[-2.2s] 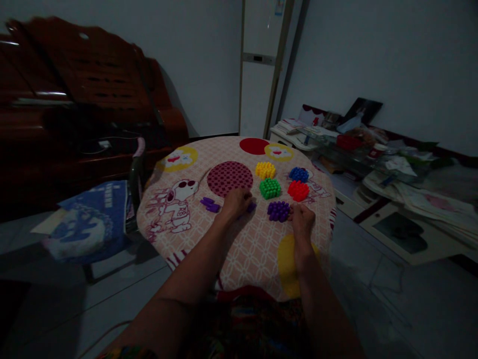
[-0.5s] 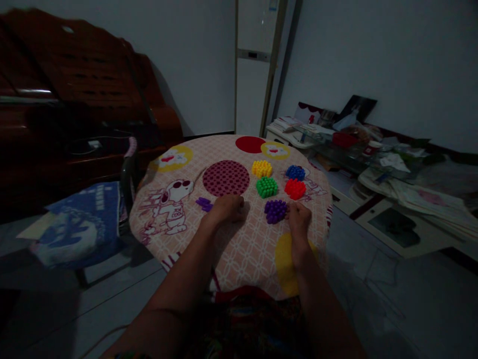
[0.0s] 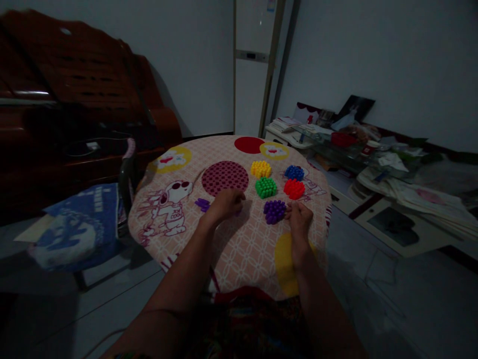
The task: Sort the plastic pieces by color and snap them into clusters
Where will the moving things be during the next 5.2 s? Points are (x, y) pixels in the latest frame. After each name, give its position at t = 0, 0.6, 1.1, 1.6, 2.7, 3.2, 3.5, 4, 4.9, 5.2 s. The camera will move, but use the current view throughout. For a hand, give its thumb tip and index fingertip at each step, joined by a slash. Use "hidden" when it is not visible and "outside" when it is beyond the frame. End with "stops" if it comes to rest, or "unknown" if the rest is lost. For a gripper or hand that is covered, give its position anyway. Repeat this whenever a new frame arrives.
small purple plastic piece: (250, 207) (263, 211) (269, 213) hidden hidden hidden hidden hidden hidden hidden
small purple plastic piece: hidden (222, 208) (222, 208) (222, 208) hidden (218, 205) (222, 207) (269, 214) hidden hidden
left hand: (240, 204)/(246, 200) (263, 208)/(267, 208) (269, 208)/(275, 209) (274, 208)/(270, 205) (234, 188)/(238, 184) (222, 208)/(223, 203) (223, 211)/(224, 205) (269, 218)/(273, 214) (278, 222)/(280, 215) (220, 193)/(216, 189)
right hand: (293, 202)/(287, 206) (294, 203)/(288, 207) (294, 202)/(288, 207) (291, 204)/(286, 206) (284, 217)/(286, 211) (290, 218)/(290, 208) (294, 217)/(293, 208) stops

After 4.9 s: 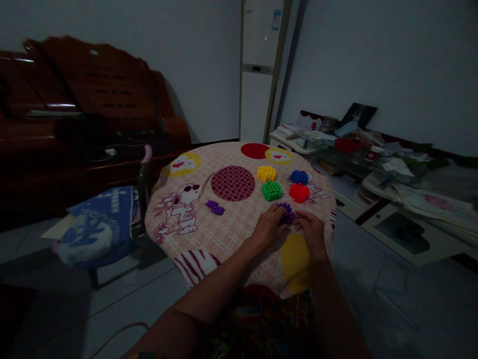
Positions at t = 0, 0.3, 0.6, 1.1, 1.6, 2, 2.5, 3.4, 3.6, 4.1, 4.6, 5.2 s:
small purple plastic piece: (211, 204) (212, 202) (212, 199) (253, 201) (268, 212) (269, 212) (268, 212) (269, 213) (269, 213) hidden hidden hidden
small purple plastic piece: (217, 210) (217, 210) (217, 210) (217, 210) (217, 210) (217, 210) (217, 210) (225, 206) (246, 209) (277, 228) (282, 230) (286, 228)
left hand: (284, 223)/(286, 216) (229, 195)/(225, 191) (217, 201)/(214, 201) (250, 200)/(255, 196) (268, 220)/(268, 209) (268, 220)/(270, 212) (268, 220)/(269, 211) (227, 212)/(228, 209) (248, 214)/(251, 209) (262, 218)/(270, 217) (282, 238)/(283, 232) (283, 242)/(286, 236)

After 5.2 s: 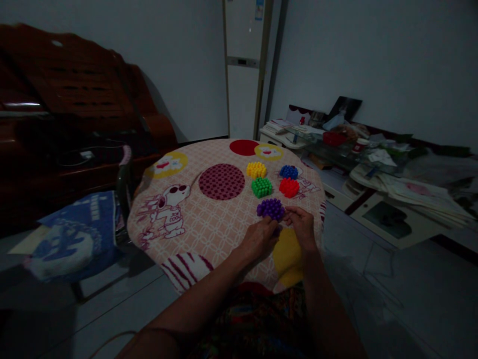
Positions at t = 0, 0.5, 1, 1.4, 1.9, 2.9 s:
left hand: (275, 238)/(277, 232) (268, 232)/(267, 225) (266, 223)/(262, 213) (262, 225)/(260, 209) (265, 225)/(260, 205) (259, 226)/(258, 206)

